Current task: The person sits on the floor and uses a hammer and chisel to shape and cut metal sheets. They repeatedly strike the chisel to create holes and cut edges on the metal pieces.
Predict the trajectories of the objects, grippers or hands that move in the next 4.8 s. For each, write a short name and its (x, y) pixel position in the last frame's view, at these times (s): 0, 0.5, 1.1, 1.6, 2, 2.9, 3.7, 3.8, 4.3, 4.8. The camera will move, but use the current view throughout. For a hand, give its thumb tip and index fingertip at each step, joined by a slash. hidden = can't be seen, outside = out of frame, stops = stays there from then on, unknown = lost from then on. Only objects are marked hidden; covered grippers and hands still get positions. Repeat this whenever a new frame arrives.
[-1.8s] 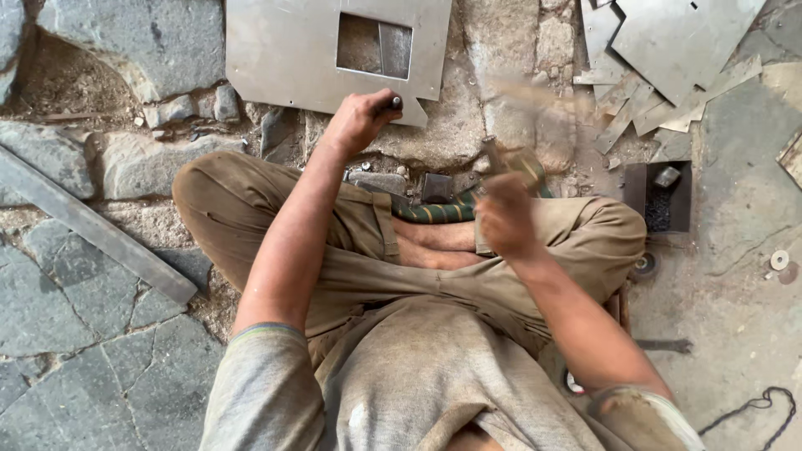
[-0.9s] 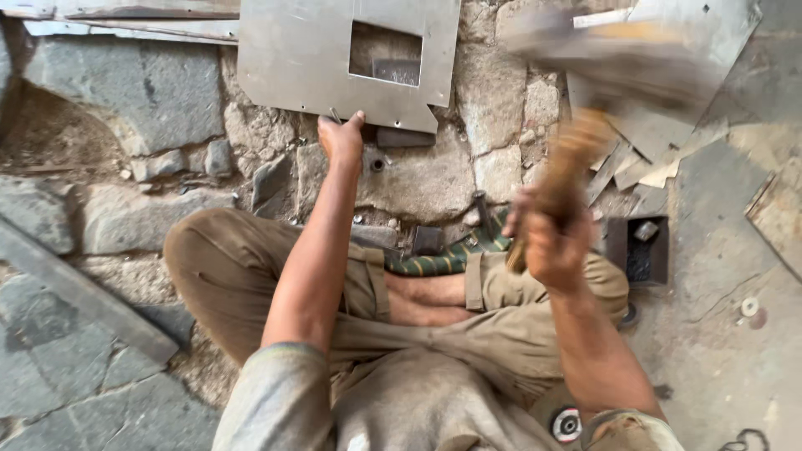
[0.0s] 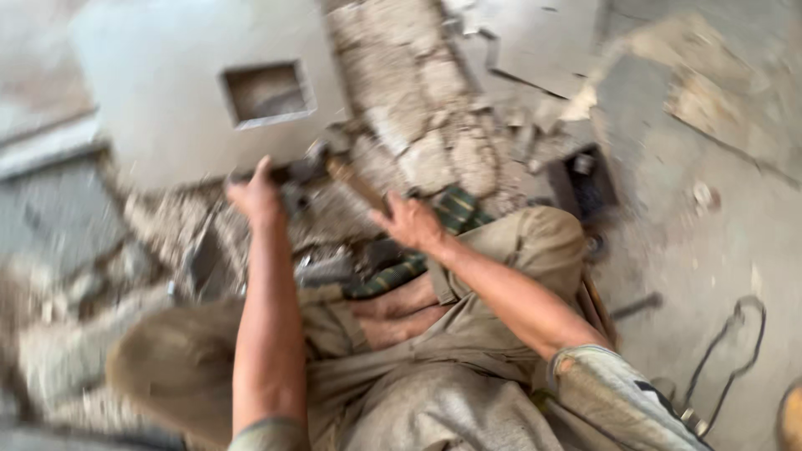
ball-peen hammer with wooden handle: (353, 182) (438, 249) stops
metal plate with rectangular cutout: (207, 90) (380, 73) (610, 32) stops
thin metal punch: (238, 179) (317, 197) (473, 14) (488, 56) (500, 90) (301, 212) hidden hidden hidden hidden
small bent metal piece: (466, 18) (466, 18) (466, 18) (466, 18) (548, 98) (694, 433) stops
black metal box of rivets: (583, 183) (583, 183) (583, 183) (583, 183) (583, 183) (643, 182) (706, 380) stops
long metal strip with brown spots: (733, 119) (733, 119) (733, 119) (733, 119) (733, 119) (733, 119) (733, 119) (733, 119) (717, 136) (694, 151)
left hand: (268, 158)/(250, 157) (328, 165)/(321, 162) (499, 20)/(482, 23) (487, 15)/outside (511, 113)/(496, 109) (322, 213)/(305, 203) (317, 212)/(300, 202) unknown
right hand: (379, 218)/(395, 203) (525, 185)/(481, 177) (569, 112)/(549, 111) (494, 141)/(481, 141) (542, 119)/(530, 111) (557, 204)/(562, 201) (592, 242)/(593, 254) (629, 157)/(619, 159) (621, 118)/(609, 118) (627, 137)/(623, 136)

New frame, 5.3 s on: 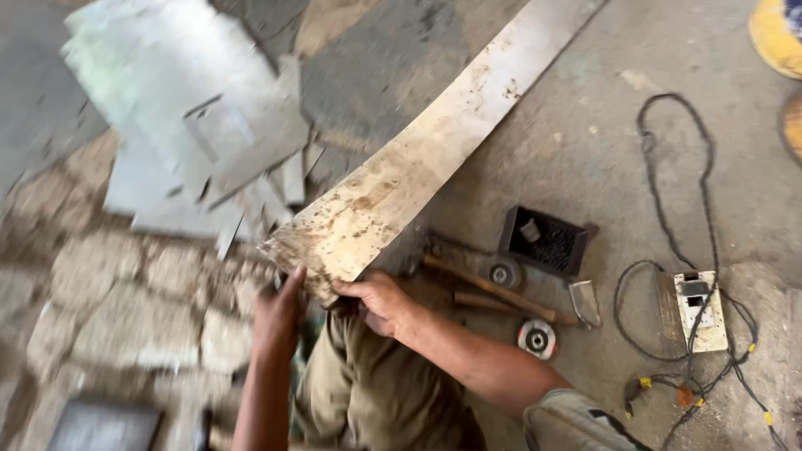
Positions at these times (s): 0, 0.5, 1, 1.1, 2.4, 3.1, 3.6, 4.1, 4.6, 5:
ball-peen hammer with wooden handle: (215, 437) (215, 437) (215, 437) (215, 437) (215, 437) (215, 437) (215, 437) (370, 383) (384, 373) (437, 328)
thin metal punch: hidden hidden hidden hidden hidden hidden (179, 415) (221, 411) (239, 423) (309, 422)
thick steel chisel: (290, 265) (290, 265) (290, 265) (290, 265) (290, 265) (290, 265) (290, 265) (290, 265) (301, 300) (310, 326)
long metal strip with orange rust patch: (439, 144) (475, 141) (474, 149) (473, 147) (300, 241) (131, 329) (179, 280) (191, 288) (164, 311) (164, 311)
long metal strip with brown spots: (420, 165) hidden hidden hidden (533, 39) stops
left hand: (299, 277)/(296, 281) (337, 242)/(320, 250) (351, 237)/(351, 247) (354, 234)/(353, 243) (105, 441)/(103, 433) outside (218, 374)/(209, 379) (257, 382)/(245, 389) (274, 387)/(266, 395) (347, 290)/(341, 305)
right hand: (341, 271)/(334, 263) (437, 270)/(432, 259) (478, 199)/(471, 204) (477, 189)/(472, 194) (372, 196)/(372, 200) (216, 228)/(223, 225) (338, 373)/(346, 334) (357, 404)/(366, 372) (371, 385)/(377, 368) (424, 324)/(429, 326)

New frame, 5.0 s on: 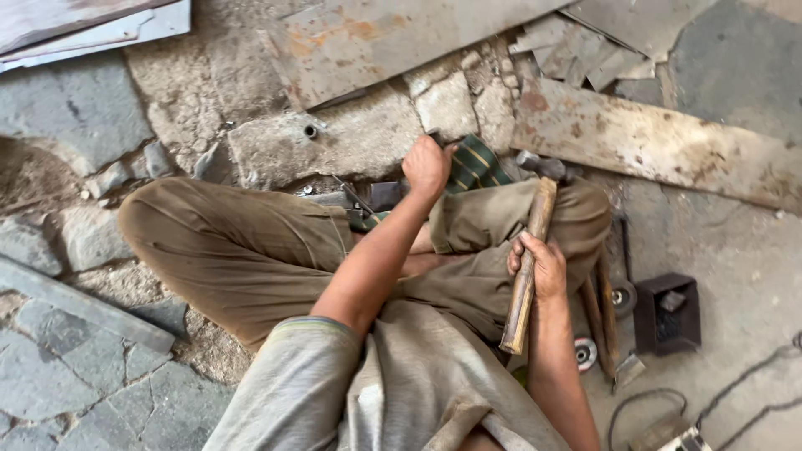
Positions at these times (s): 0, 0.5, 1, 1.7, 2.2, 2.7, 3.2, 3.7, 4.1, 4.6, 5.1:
ball-peen hammer with wooden handle: (533, 244) (477, 207) (372, 100) (292, 18) (336, 33) (276, 2) (384, 92) (364, 26) (353, 64) (395, 88) (384, 102)
thick steel chisel: (435, 139) (249, 33) (242, 7) (255, 0) (250, 18) (285, 21) (266, 51) (274, 45) (267, 49) (284, 66) (302, 67)
left hand: (455, 147)/(430, 150) (285, 46)/(261, 35) (282, 24)/(262, 14) (299, 23)/(286, 10) (289, 34)/(276, 27) (318, 40)/(304, 33) (297, 63)/(282, 56) (312, 63)/(298, 57) (310, 65)/(297, 59) (313, 76)/(298, 69) (331, 78)/(316, 70)
right hand: (528, 233)/(523, 237) (480, 221)/(483, 211) (414, 158)/(425, 114) (361, 76)/(369, 42) (401, 102)/(409, 70) (352, 78)/(361, 52) (423, 137)/(425, 127) (420, 126)/(420, 101) (395, 120)/(402, 101) (429, 144)/(428, 124) (410, 138)/(415, 128)

